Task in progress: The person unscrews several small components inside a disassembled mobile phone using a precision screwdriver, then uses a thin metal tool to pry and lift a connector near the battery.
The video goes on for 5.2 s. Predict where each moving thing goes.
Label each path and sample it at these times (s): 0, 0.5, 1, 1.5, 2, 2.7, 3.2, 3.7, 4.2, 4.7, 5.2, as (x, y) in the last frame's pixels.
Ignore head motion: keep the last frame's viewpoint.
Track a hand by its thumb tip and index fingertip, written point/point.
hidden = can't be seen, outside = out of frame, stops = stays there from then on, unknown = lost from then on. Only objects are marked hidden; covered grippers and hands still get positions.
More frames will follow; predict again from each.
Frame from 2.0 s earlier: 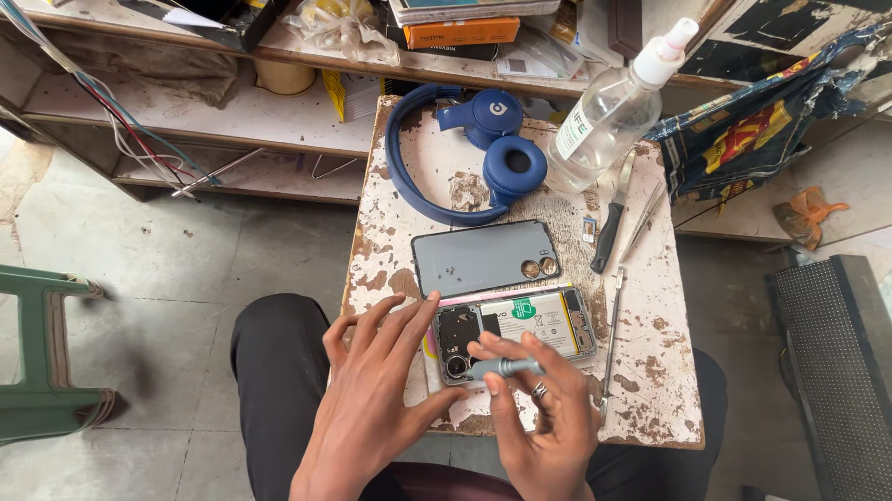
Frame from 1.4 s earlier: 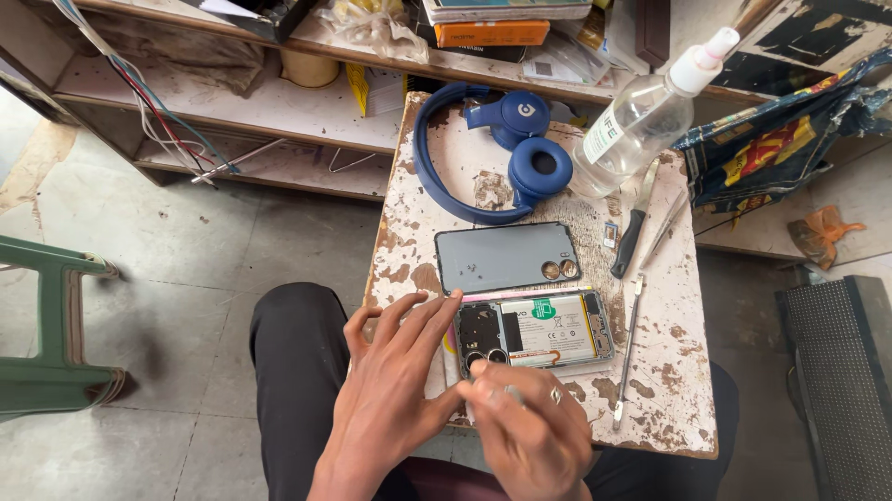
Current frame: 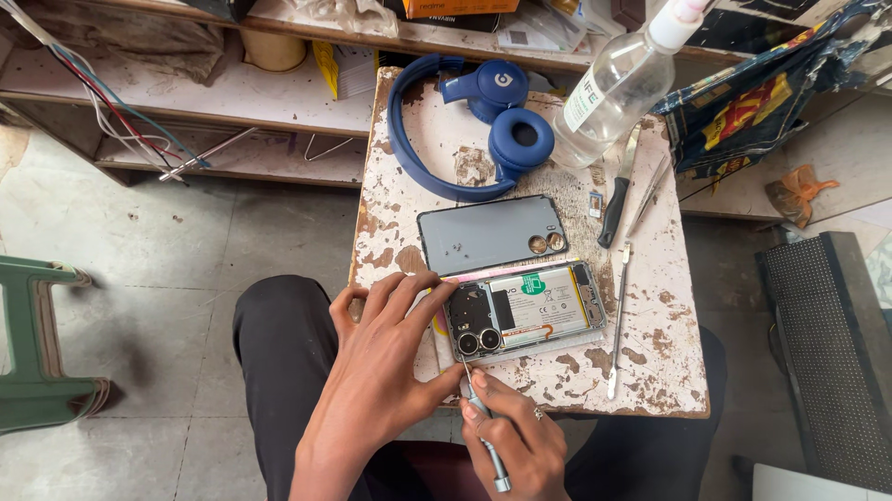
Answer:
grey precision screwdriver: (484, 429) (613, 391) (615, 301) stops
thin metal pry tool: (619, 320) (619, 320) (619, 320) (723, 316) (580, 473) (568, 418) (560, 412) (557, 408) (535, 419) (530, 420) (528, 431)
left hand: (460, 374)/(452, 280) (465, 376)/(451, 284) (473, 371)/(454, 279) (474, 372)/(454, 281) (484, 372)/(448, 272) (481, 368)/(452, 276) (479, 368)/(450, 276) (480, 372)/(453, 280) (478, 374)/(450, 283) (477, 369)/(452, 282) (478, 378)/(451, 280)
right hand: (466, 405)/(476, 412) (583, 359)/(597, 350) (619, 298)/(634, 275) (670, 287)/(684, 283) (564, 473)/(559, 436) (522, 407)/(530, 409) (510, 401)/(520, 403) (509, 398)/(520, 409) (488, 396)/(506, 410) (483, 393)/(501, 409) (479, 404)/(496, 412)

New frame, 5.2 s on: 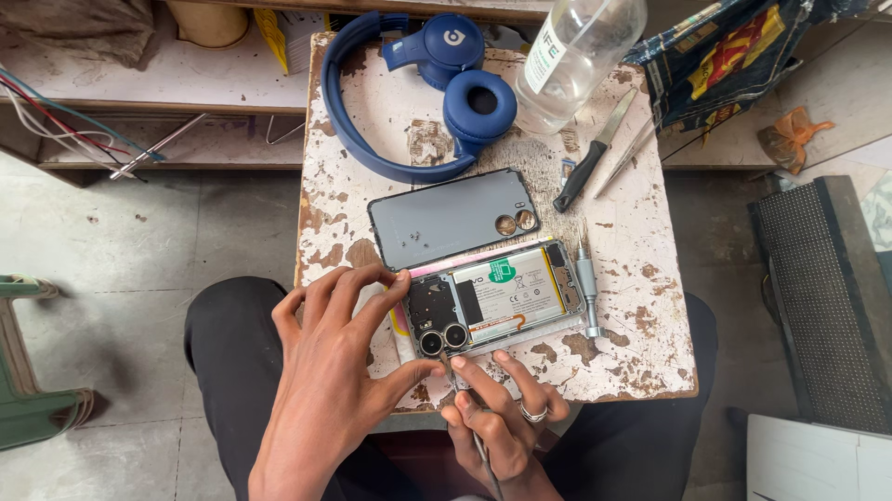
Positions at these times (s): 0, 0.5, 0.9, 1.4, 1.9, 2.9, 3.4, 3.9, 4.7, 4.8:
thin metal pry tool: (481, 445) (471, 446) (490, 439) (544, 427) (511, 446) (548, 428) (545, 429) (525, 422) (533, 351) (534, 344)
right hand: (447, 403)/(465, 410) (452, 404)/(462, 405) (462, 408)/(468, 403) (471, 378)/(473, 369) (468, 401)/(481, 396) (474, 372)/(477, 362) (476, 381)/(477, 361) (569, 497)/(514, 395) (525, 350)/(516, 335) (536, 338)/(517, 328)

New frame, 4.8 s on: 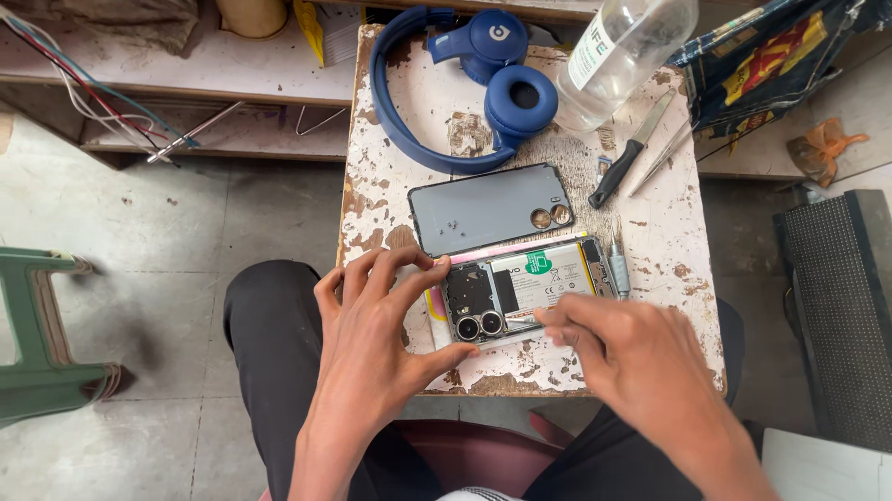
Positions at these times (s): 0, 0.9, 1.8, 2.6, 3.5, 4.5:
thin metal pry tool: (569, 334) (529, 265) (489, 256) (564, 251) (550, 254) (554, 262)
right hand: (570, 328)/(552, 317) (530, 279)/(522, 270) (475, 293)/(476, 280) (522, 299)/(523, 282) (518, 297)/(502, 293) (510, 310)/(511, 303)

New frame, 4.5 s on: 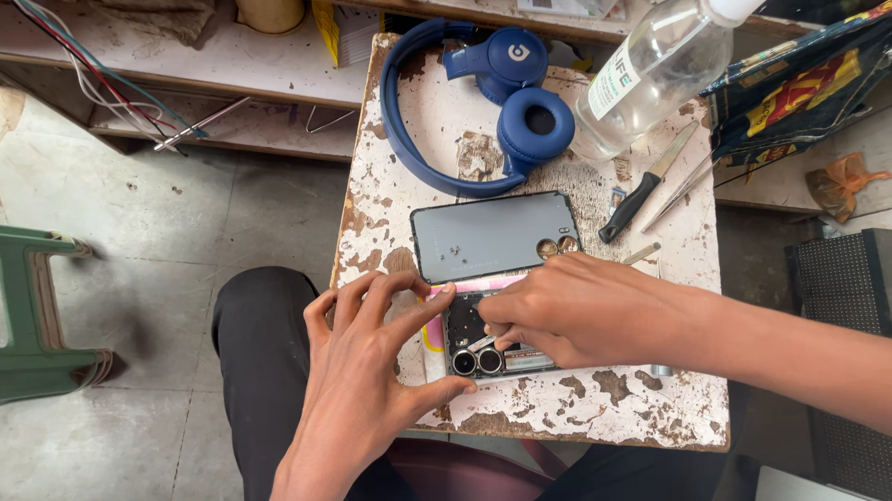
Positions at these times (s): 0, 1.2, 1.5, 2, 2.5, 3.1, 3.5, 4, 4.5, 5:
thin metal pry tool: (564, 295) (540, 266) (548, 284) (544, 289) (520, 251) (517, 257) (526, 259) (532, 266) (541, 298) (580, 370)
left hand: (468, 394)/(446, 291) (467, 399)/(449, 296) (471, 388)/(447, 292) (471, 392)/(444, 297) (469, 394)/(438, 312) (461, 395)/(446, 296) stops
right hand: (514, 342)/(516, 335) (479, 342)/(485, 332) (497, 343)/(496, 322) (508, 326)/(491, 325) (496, 334)/(469, 325) (492, 337)/(488, 326) (495, 337)/(500, 330) (491, 335)/(499, 328) (490, 364)/(475, 341) (473, 376)/(470, 333)

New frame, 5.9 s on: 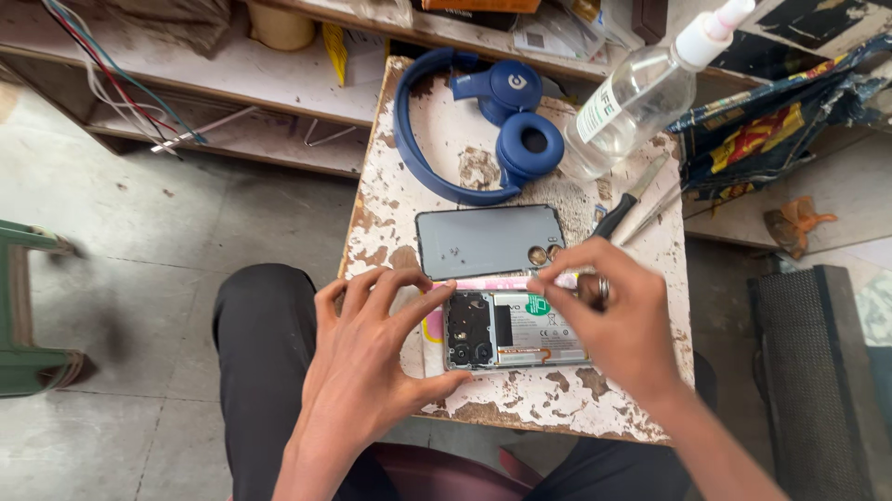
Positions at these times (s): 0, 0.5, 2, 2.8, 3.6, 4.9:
grey precision screwdriver: (633, 353) (633, 353) (647, 323) (582, 368) (513, 355) (487, 347)
dual camera lens ring cover: (594, 291) (501, 256) stops
right hand: (539, 293)/(544, 275) (520, 248)/(523, 222) (661, 304)/(660, 291) (598, 365)/(574, 348) (522, 347)/(526, 343) (473, 345)/(469, 295)

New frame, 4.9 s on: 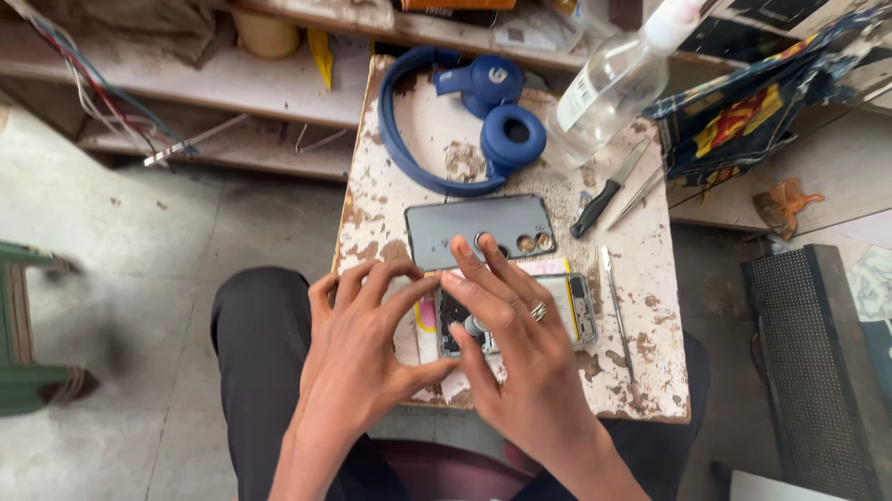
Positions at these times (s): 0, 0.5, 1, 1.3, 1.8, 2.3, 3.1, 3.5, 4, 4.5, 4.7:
grey precision screwdriver: (474, 328) (483, 325) (491, 324) (482, 331) (486, 331) (515, 333) (570, 350) (524, 312) (488, 297) (489, 323) (485, 328)
left hand: (457, 363)/(436, 275) (458, 369)/(437, 275) (455, 370)/(437, 277) (459, 373)/(436, 277) (461, 380)/(425, 272) (452, 364)/(447, 316) (444, 260)/(453, 238) (477, 376)/(422, 268) (466, 366)/(426, 278) stops
right hand: (460, 327)/(452, 278) (507, 329)/(481, 277) (522, 346)/(517, 274) (521, 337)/(492, 284) (476, 340)/(498, 281) (501, 344)/(543, 278) (561, 356)/(611, 309) (512, 322)/(551, 276) (481, 301)/(506, 247) (486, 327)/(507, 276) (481, 331)/(499, 286)

